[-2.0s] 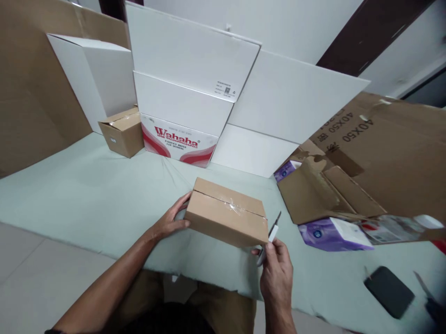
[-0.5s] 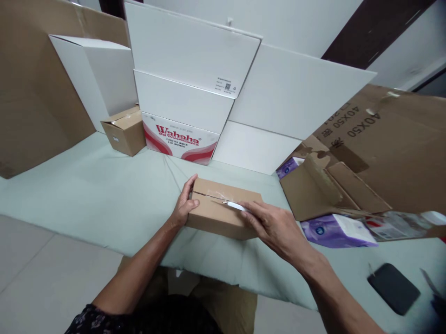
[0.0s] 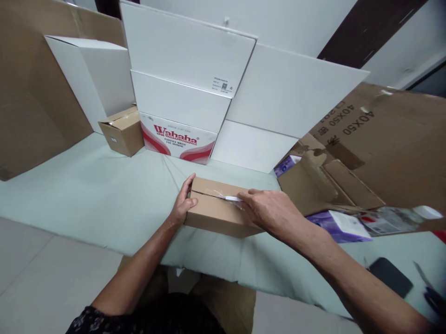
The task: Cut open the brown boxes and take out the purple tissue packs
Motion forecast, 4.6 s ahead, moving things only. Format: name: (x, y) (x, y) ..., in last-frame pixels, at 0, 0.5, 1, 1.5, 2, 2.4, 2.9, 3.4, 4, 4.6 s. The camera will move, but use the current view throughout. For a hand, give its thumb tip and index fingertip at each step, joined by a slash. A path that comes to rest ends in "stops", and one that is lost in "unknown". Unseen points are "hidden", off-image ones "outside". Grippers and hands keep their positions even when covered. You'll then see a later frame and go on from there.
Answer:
brown cardboard box: (222, 209) (226, 211) stops
white utility knife: (231, 199) (237, 197) (240, 199) (244, 199) (245, 202) (266, 207) (277, 210) (294, 223) (286, 229) (290, 233)
left hand: (196, 199)/(194, 175) (205, 201)/(211, 177) (219, 202)/(225, 191) (220, 203)/(224, 191) (217, 201)/(219, 188) (216, 201)/(219, 188) (216, 201)/(219, 188) (215, 201)/(219, 188) (216, 201)/(219, 188) (196, 207)/(193, 193)
right hand: (244, 202)/(243, 205) (251, 199)/(247, 201) (253, 199)/(248, 202) (262, 200)/(254, 205) (260, 203)/(256, 208) (280, 208)/(280, 214) (288, 211)/(286, 216) (301, 230)/(294, 229) (285, 232)/(286, 236) (264, 227)/(266, 214)

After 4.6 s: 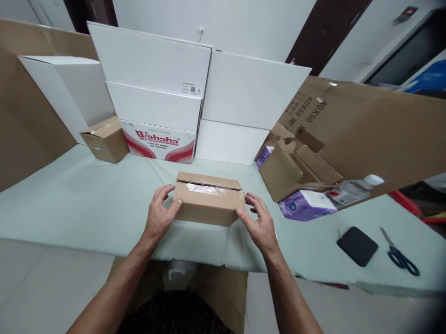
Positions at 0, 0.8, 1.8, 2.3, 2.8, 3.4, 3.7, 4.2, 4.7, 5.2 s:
left hand: (177, 198)/(175, 187) (171, 202)/(179, 201) (177, 214)/(188, 197) (177, 214)/(188, 197) (176, 216)/(186, 197) (192, 199)/(204, 193) (206, 204)/(196, 210) (185, 210)/(181, 192) stops
right hand: (239, 208)/(242, 197) (239, 215)/(243, 217) (220, 195)/(222, 177) (224, 196)/(221, 181) (256, 192)/(244, 181) (239, 198)/(243, 187) (240, 199)/(243, 188) (240, 197)/(242, 187) (222, 201)/(217, 195) (214, 205)/(203, 190)

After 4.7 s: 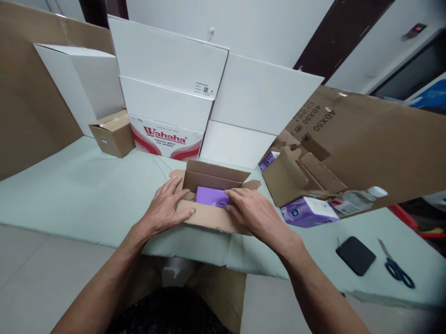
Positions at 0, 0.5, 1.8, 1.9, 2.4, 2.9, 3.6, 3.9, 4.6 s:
brown cardboard box: (213, 200) (213, 199) (214, 201) (214, 202) (214, 202) (214, 202) (215, 204) (213, 187) (213, 187)
purple tissue pack: (212, 198) (208, 196) (205, 195) (205, 195) (205, 193) (212, 186) (224, 172) (227, 191) (236, 199)
left hand: (193, 209)/(189, 192) (192, 209)/(189, 191) (193, 208)/(190, 191) (193, 208)/(190, 191) (193, 208)/(190, 189) (201, 222)/(192, 199) (190, 216)/(191, 187) (199, 218)/(187, 171) (214, 215)/(204, 182)
right hand: (228, 202)/(223, 196) (218, 205)/(208, 190) (212, 195)/(217, 190) (209, 195)/(215, 192) (210, 194)/(217, 188) unknown

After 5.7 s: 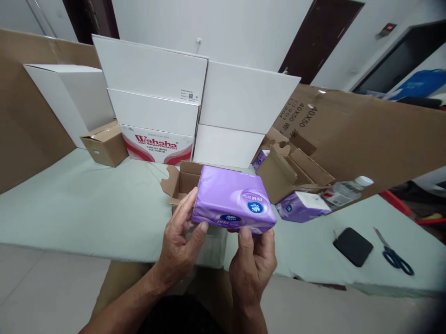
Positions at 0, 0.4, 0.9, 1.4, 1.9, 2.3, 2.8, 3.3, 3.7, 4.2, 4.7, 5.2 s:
brown cardboard box: (195, 188) (195, 188) (195, 188) (195, 188) (213, 203) (366, 268) (374, 262) (353, 244) (330, 216) (302, 191) (292, 182) (292, 182)
purple tissue pack: (233, 199) (225, 203) (145, 191) (137, 195) (129, 200) (166, 209) (196, 222) (209, 227) (212, 226) (223, 227) (237, 237) (314, 233)
left hand: (204, 222)/(198, 191) (179, 221)/(183, 198) (107, 194)/(117, 179) unknown
right hand: (243, 227)/(248, 215) (234, 236)/(251, 213) (252, 229)/(253, 217) (235, 224)/(232, 212) (248, 225)/(236, 213) outside/(410, 322) (380, 301)/(380, 289) (366, 280)/(372, 269) (345, 246)/(344, 238) (312, 206)/(308, 202) (280, 229)/(270, 217) (323, 242)/(309, 227)

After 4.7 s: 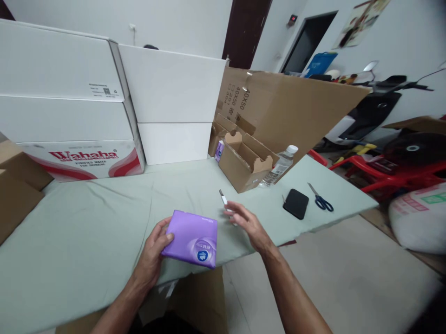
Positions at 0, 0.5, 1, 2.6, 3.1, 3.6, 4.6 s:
white utility knife: (225, 201) (225, 201) (225, 201) (218, 206) (216, 206) (212, 207) (220, 197)
purple tissue pack: (192, 238) (262, 206) (253, 188) stops
brown cardboard box: (15, 200) (15, 200) (15, 200) hidden (130, 226) (152, 220) (149, 221)
left hand: (175, 230)/(175, 220) (189, 243)/(188, 227) (176, 248)/(176, 241) unknown
right hand: (233, 213)/(227, 202) (269, 212)/(260, 200) (259, 206)/(273, 197) (220, 214)/(222, 207) (220, 216)/(220, 208) (203, 222)/(200, 212) (221, 203)/(220, 207)

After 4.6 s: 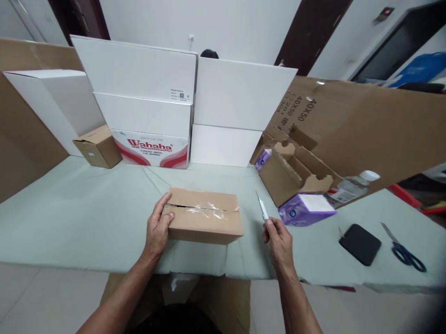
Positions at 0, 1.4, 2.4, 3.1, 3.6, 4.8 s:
white utility knife: (264, 211) (202, 204) (246, 207) (255, 208) (187, 201) (262, 213)
brown cardboard box: (203, 215) (191, 215) (203, 213) (204, 215) (195, 218) (201, 215)
left hand: (169, 211)/(170, 194) (179, 213)/(181, 194) (178, 213)/(180, 194) (177, 213)/(179, 194) (177, 216)/(161, 188) (175, 215)/(164, 197)
right hand: (266, 218)/(262, 221) (217, 206)/(215, 210) (257, 207)/(254, 210) (257, 214)/(251, 214) (194, 201)/(198, 201) (270, 220)/(267, 217)

